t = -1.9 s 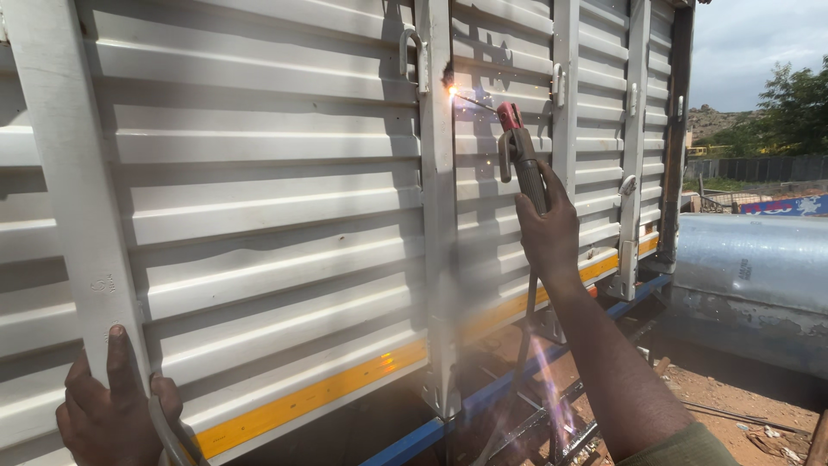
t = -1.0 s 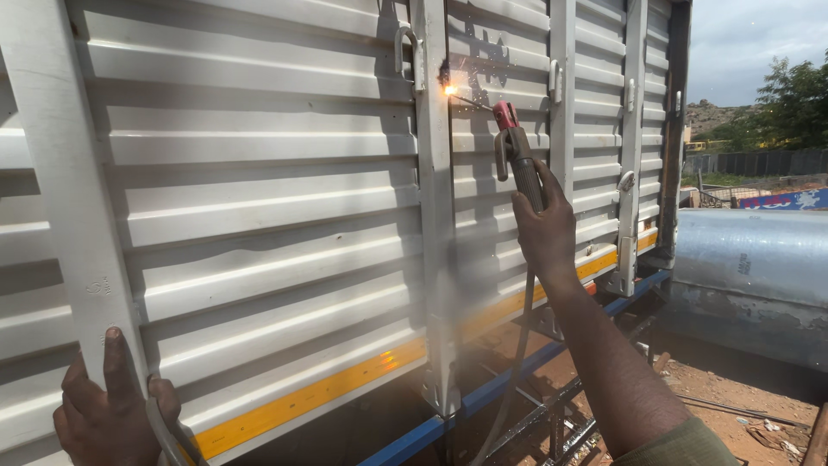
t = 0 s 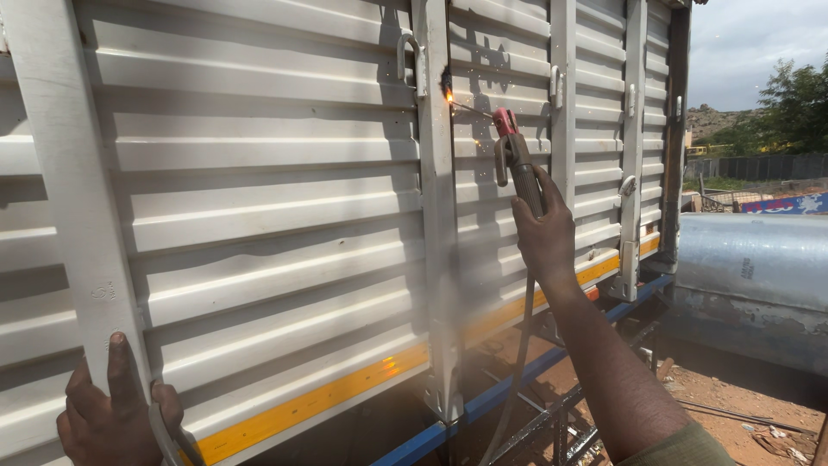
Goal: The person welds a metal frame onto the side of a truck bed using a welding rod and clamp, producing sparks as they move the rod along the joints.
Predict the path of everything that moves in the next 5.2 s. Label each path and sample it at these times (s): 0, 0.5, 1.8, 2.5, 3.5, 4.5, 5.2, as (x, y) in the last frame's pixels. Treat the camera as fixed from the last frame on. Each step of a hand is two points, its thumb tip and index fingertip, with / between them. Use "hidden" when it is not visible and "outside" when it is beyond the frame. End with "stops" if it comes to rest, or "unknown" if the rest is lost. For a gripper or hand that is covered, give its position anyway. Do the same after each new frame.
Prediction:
red-tipped welding electrode holder with rod and cable: (517, 159) (518, 161) (523, 173) (507, 184) (512, 189) (503, 308) (503, 257)
left hand: (153, 389)/(115, 347) (152, 390)/(113, 346) (147, 391)/(108, 344) (145, 393)/(105, 343) (140, 397)/(98, 342) (115, 429)/(70, 402) (120, 423)/(77, 374)
right hand: (515, 200)/(535, 167) (516, 201)/(536, 169) (520, 210)/(535, 182) (500, 224)/(515, 194) (508, 225)/(521, 198) (493, 346)/(519, 318) (487, 295)/(511, 273)

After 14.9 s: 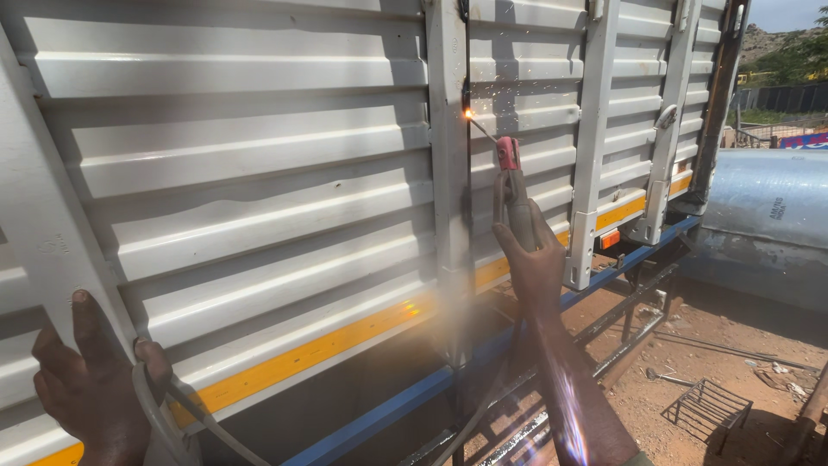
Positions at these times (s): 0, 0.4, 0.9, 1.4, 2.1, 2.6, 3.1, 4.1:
left hand: (136, 350)/(75, 305) (137, 346)/(79, 307) (139, 345)/(82, 304) (145, 344)/(87, 300) (152, 348)/(92, 300) (163, 341)/(109, 300) (171, 343)/(115, 296) (165, 343)/(107, 298)

